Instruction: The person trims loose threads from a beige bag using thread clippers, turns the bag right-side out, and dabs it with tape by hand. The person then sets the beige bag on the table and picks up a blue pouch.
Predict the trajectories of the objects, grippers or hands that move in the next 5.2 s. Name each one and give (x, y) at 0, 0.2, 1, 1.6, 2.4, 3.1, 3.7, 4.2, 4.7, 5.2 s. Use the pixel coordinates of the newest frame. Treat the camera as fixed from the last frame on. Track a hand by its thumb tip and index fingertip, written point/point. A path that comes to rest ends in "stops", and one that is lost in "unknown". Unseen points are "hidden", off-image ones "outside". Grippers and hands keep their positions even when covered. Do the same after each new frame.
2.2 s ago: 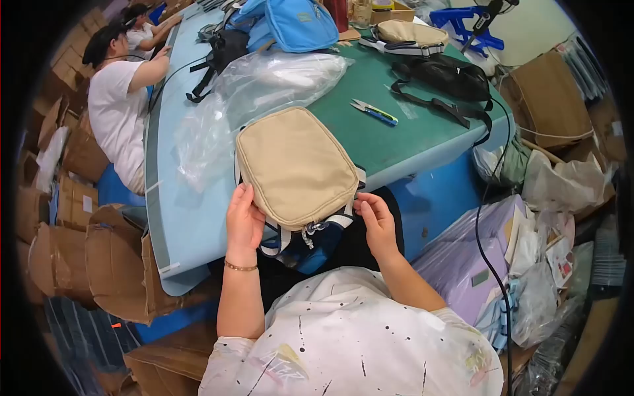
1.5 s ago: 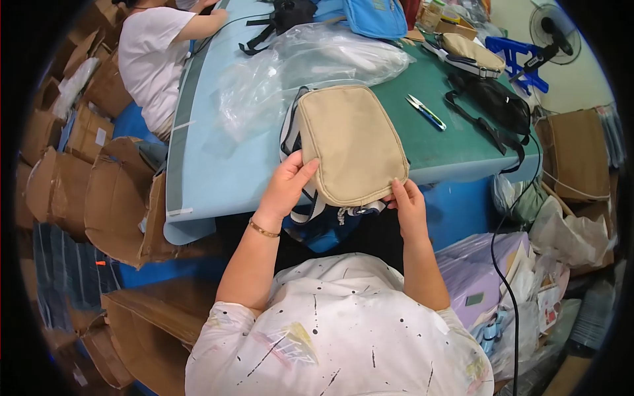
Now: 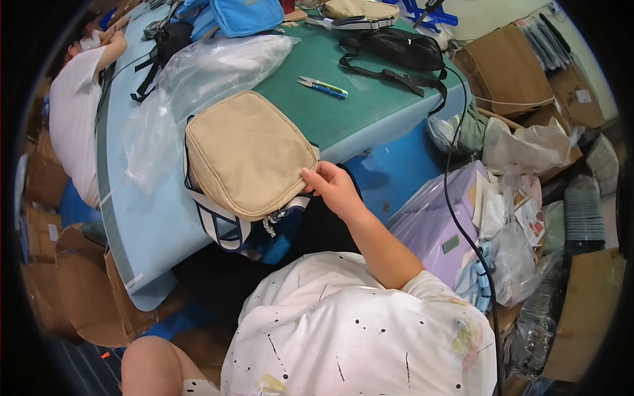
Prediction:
beige bag with green mesh pocket and striped strap: hidden (249, 157) (234, 147) (236, 152) (238, 146) (243, 146) (245, 147) (242, 149) (250, 146) (256, 142)
blue and green thread clippers: (324, 87) (324, 87) (324, 87) (324, 87) (354, 140) (310, 211) (306, 209) (324, 211) (327, 170) (337, 184)

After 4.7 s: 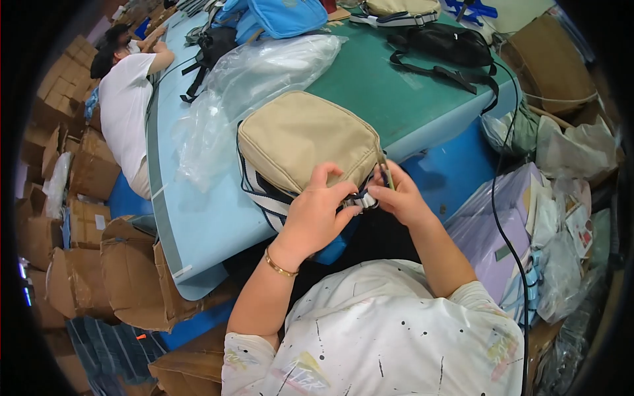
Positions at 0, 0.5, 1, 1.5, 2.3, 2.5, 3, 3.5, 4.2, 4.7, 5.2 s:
beige bag with green mesh pocket and striped strap: (305, 145) (312, 141) (313, 141) (314, 142) (312, 143) (312, 144) (308, 148) (306, 152) (309, 149) (309, 147) (303, 162)
blue and green thread clippers: (384, 170) (395, 184) (382, 182) (383, 185) (391, 188) (388, 189) (409, 168) (400, 157) (391, 207) (411, 169) (376, 159)
left hand: (351, 206)/(351, 187) (359, 185)/(357, 181) (359, 186)/(358, 181) (360, 185)/(359, 181) (361, 190)/(359, 181) (361, 190)/(357, 181) (362, 205)/(359, 191) (347, 209)/(344, 204) (356, 193)/(352, 188) (357, 200)/(352, 192) (321, 248)/(310, 241)
right hand: (371, 188)/(378, 179) (386, 195)/(396, 167) (381, 197)/(385, 172) (384, 198)/(387, 176) (394, 200)/(395, 180) (390, 201)/(391, 181) (406, 176)/(407, 163) (394, 169)/(396, 150) (388, 214)/(394, 189) (402, 179)/(412, 158) (366, 181)/(370, 175)

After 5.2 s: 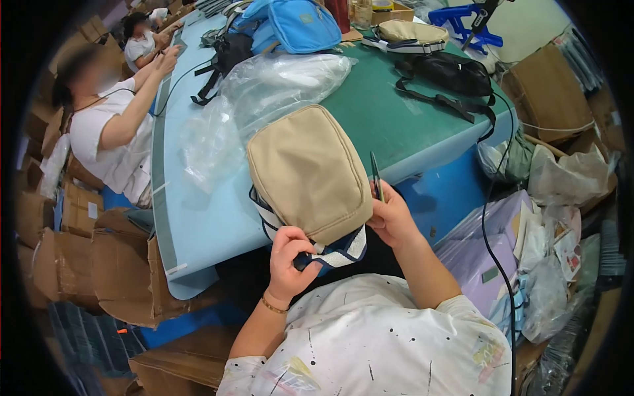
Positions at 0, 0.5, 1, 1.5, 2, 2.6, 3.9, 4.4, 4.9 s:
beige bag with green mesh pocket and striped strap: (309, 175) (292, 181) (310, 203) (321, 234) (323, 254) (324, 273) (346, 274) (348, 273) (378, 261)
blue and green thread clippers: (376, 178) (360, 208) (397, 139) (385, 130) stops
left hand: (319, 257)/(309, 249) (326, 242)/(312, 204) (241, 214)/(254, 191) (260, 222)/(282, 218) (276, 245)/(294, 251) (335, 244)/(329, 237) (347, 247)/(347, 243) (345, 263)/(351, 257) (376, 250)/(375, 246)
right hand: (365, 198)/(369, 193) (340, 224)/(352, 211) (389, 143)/(386, 140) (375, 145)/(381, 131) (344, 233)/(342, 224) (349, 265)/(340, 262) (378, 252)/(381, 248) (380, 240)/(378, 241) (401, 234)/(403, 237)

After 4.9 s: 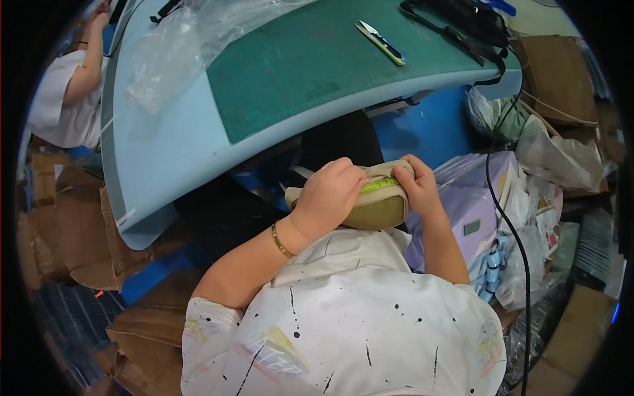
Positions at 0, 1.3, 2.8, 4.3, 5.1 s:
beige bag with green mesh pocket and striped strap: (365, 198) (364, 191) (351, 193) (360, 189) (348, 182)
blue and green thread clippers: (381, 43) (399, 185) (396, 156) (405, 185) (362, 39)
left hand: (365, 185)/(363, 180) (359, 162)/(354, 161) (331, 172)/(325, 173) (337, 169)/(331, 173) (326, 157)/(330, 164)
right hand: (394, 168)/(394, 171) (403, 201)/(411, 177) (400, 162)/(404, 151) (426, 195)/(413, 182) (394, 122)/(397, 108)

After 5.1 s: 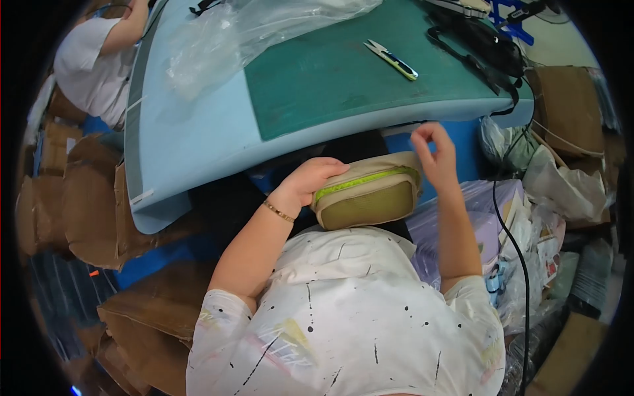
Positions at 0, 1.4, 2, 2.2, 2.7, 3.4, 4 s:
beige bag with green mesh pocket and striped strap: (365, 191) (379, 197) (377, 203) (371, 205) (370, 211) (374, 213) (381, 191)
left hand: (347, 165)/(349, 173) (326, 178)/(335, 179) (347, 167)/(358, 171) (356, 172)/(364, 179) (356, 169)/(364, 179) (356, 197)/(374, 178) (350, 191)/(351, 199)
right hand: (413, 139)/(416, 127) (430, 157)/(414, 163) (425, 160)/(407, 156) (411, 159)/(393, 161) (371, 210)/(372, 193) (372, 217)/(376, 209) (412, 164)/(412, 163)

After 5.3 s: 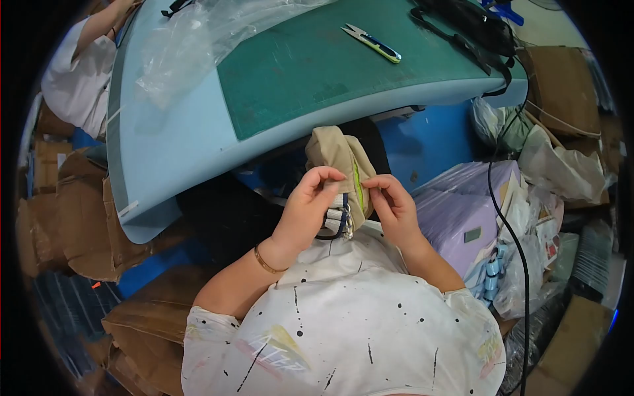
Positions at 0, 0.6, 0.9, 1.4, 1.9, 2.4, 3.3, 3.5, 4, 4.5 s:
beige bag with green mesh pocket and striped strap: (346, 176) (355, 176) (364, 171) (190, 214) (263, 94) stops
blue and green thread clippers: (372, 43) (372, 43) (372, 43) (378, 38) (406, 97) (358, 108) (377, 97) (385, 93) (371, 108) (375, 123)
left hand: (339, 191)/(335, 175) (354, 201)/(350, 173) (358, 185)/(356, 160) (131, 273)/(116, 213) (317, 100)/(314, 72) (314, 105)/(308, 77) (319, 112)/(323, 99) (334, 113)/(334, 100) (311, 104)/(311, 96) (314, 119)/(326, 101)
right hand: (372, 192)/(366, 186) (378, 189)/(385, 184) (391, 57)/(392, 51) (391, 40)/(389, 38) (397, 108)/(391, 105) (323, 111)/(337, 95) (340, 103)/(358, 97) (349, 101)/(364, 94) (361, 123)/(373, 92) (368, 132)/(380, 103)

